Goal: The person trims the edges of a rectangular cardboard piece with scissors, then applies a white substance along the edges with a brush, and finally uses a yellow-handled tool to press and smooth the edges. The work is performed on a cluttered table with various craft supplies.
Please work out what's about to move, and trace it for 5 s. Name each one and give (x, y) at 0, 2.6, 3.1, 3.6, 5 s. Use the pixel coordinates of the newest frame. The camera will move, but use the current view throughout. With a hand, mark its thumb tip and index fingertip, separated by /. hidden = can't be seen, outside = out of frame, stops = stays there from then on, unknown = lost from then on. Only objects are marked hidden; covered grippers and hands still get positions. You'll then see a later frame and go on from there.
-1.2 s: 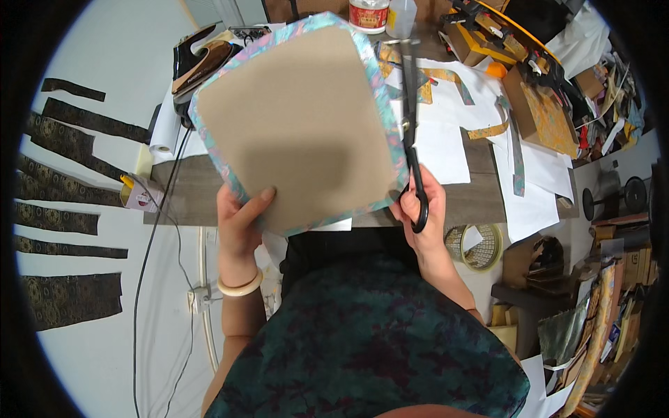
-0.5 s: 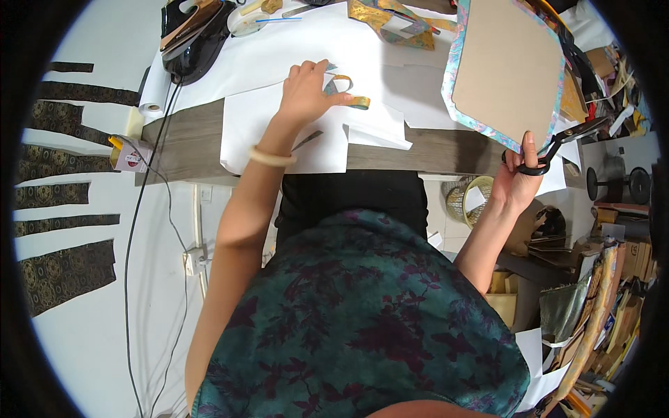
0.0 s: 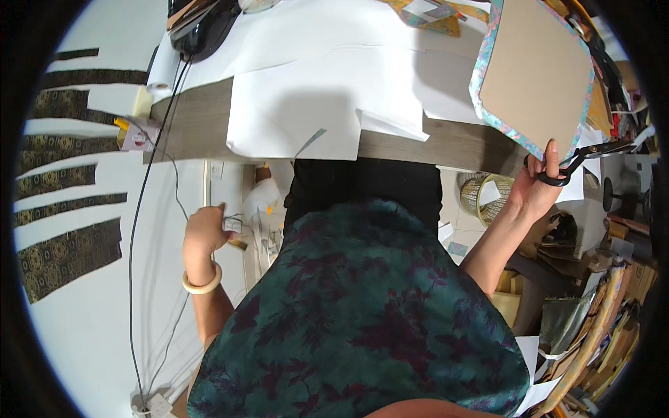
cardboard piece with floral fabric border: (535, 75) (303, 98) (303, 98) (303, 98) (299, 105)
large black scissors: (578, 157) (429, 50) stops

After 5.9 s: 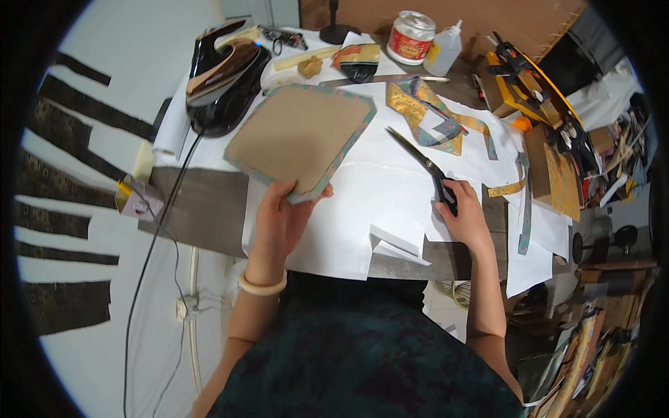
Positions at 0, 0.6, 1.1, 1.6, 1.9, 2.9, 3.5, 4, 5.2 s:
cardboard piece with floral fabric border: (300, 139) (254, 115) (248, 125) (246, 127) (248, 127) (254, 127) (251, 127) (238, 134) (308, 117)
large black scissors: (431, 169) (446, 163) (395, 246) (397, 244) (396, 244) (398, 247) (398, 247) (393, 248) (449, 102)
left hand: (304, 182)/(312, 158) (298, 172)/(289, 139) (287, 174)/(286, 150) (290, 176)/(287, 151) unknown
right hand: (443, 204)/(449, 184) (462, 210)/(473, 187) (417, 307)/(410, 274) (415, 308)/(412, 275) (414, 307)/(412, 274) (418, 311)/(414, 276) (415, 309)/(413, 276) (409, 314)/(405, 279) (400, 156)/(436, 138)

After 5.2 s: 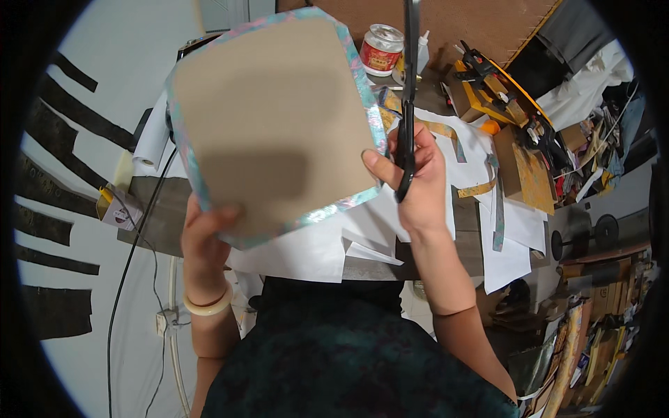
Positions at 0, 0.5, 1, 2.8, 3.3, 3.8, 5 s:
cardboard piece with floral fabric border: (277, 125) (203, 105) (208, 109) (211, 117) (196, 109) (197, 108) (230, 106)
large black scissors: (408, 104) (393, 201) (385, 236) (388, 241) (382, 243) (378, 239) (388, 85)
left hand: (221, 220)/(239, 172) (239, 164)/(241, 129) (234, 161)/(246, 127) (217, 171)/(233, 147) (221, 161)/(235, 128) (224, 160)/(241, 129) (287, 184)/(278, 146)
right hand: (363, 156)/(396, 138) (403, 263)/(397, 238) (408, 295)/(398, 264) (412, 296)/(401, 267) (406, 299)/(393, 268) (398, 296)/(389, 267) (319, 120)/(354, 115)

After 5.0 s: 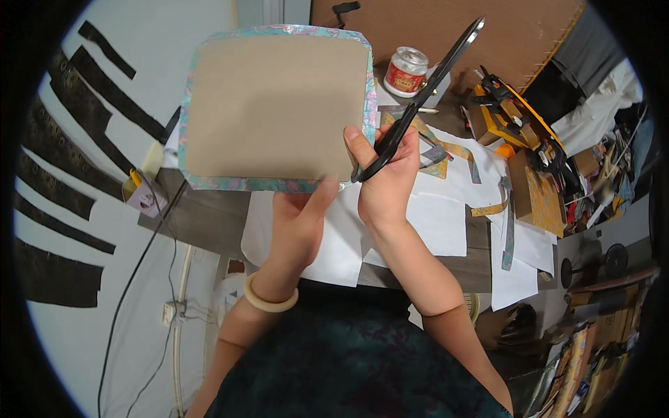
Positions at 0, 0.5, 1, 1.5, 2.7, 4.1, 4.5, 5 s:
cardboard piece with floral fabric border: (279, 108) (241, 94) (253, 101) (253, 104) (258, 107) (242, 102) (321, 109) (250, 106)
large black scissors: (416, 104) (399, 230) (386, 246) (386, 244) (390, 247) (396, 247) (462, 98) (407, 163)
left hand: (323, 182)/(317, 149) (285, 147)/(289, 124) (296, 151)/(301, 131) (299, 152)/(304, 130) (290, 155)/(294, 130) (296, 154)/(298, 132) (260, 191)/(267, 157) (289, 157)/(289, 135)
right hand: (356, 130)/(385, 129) (411, 289)/(405, 262) (398, 301)/(393, 273) (395, 300)/(390, 272) (401, 302)/(396, 276) (404, 302)/(399, 271) (420, 144)/(442, 137) (401, 226)/(405, 203)

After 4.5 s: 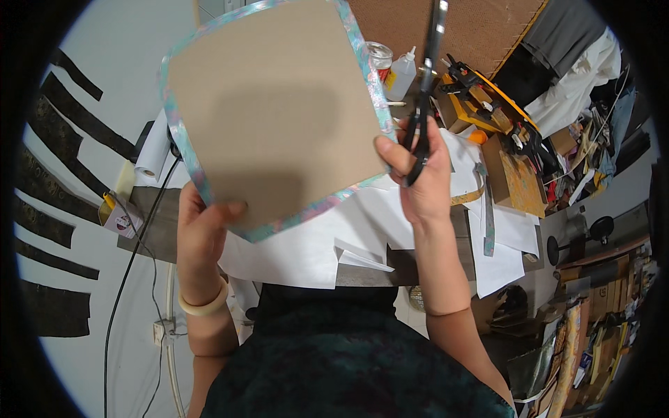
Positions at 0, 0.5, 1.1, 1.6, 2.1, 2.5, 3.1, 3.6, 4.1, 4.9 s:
cardboard piece with floral fabric border: (277, 115) (209, 118) (216, 117) (215, 118) (220, 117) (218, 119) (205, 133) (204, 136) (153, 165) (236, 203)
large black scissors: (425, 89) (374, 160) (367, 239) (369, 239) (370, 241) (371, 242) (358, 243) (357, 242) (374, 201) (372, 197)
left hand: (225, 203)/(229, 169) (250, 167)/(249, 144) (249, 162)/(259, 144) (250, 162)/(261, 145) (237, 162)/(247, 138) (236, 166)/(246, 142) (242, 160)/(246, 139) (244, 162)/(250, 147) (196, 208)/(183, 190) (238, 251)/(223, 231)
right hand: (382, 141)/(407, 131) (372, 225)/(375, 202) (383, 296)/(375, 268) (382, 295)/(375, 268) (388, 298)/(379, 269) (386, 297)/(380, 270) (369, 301)/(362, 272) (365, 300)/(360, 272) (401, 231)/(399, 212) (335, 92)/(332, 88)

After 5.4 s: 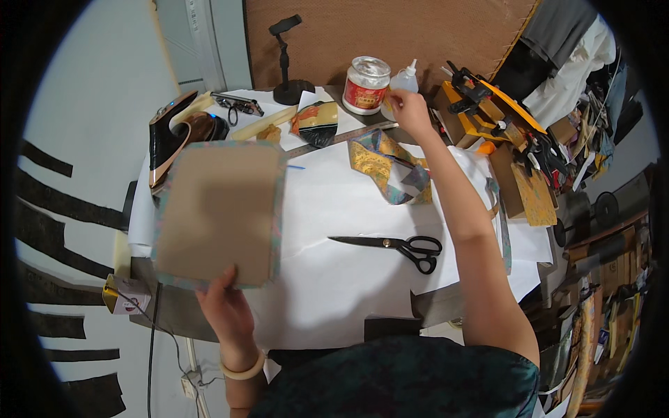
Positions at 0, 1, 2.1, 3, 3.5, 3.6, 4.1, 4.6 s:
cardboard piece with floral fabric border: (221, 214) (270, 168) stops
small thin glue brush: (388, 96) (372, 56) (384, 44) (368, 41) (361, 53) (365, 46) (369, 46) (364, 51)
left hand: (229, 271)/(208, 246) (276, 211)/(255, 196) (280, 205)/(268, 189) stops
right hand: (395, 100)/(390, 95) (374, 61)/(375, 58) (389, 41)/(390, 40) (372, 39)/(376, 37) (371, 50)/(370, 47) (374, 44)/(375, 41) stops

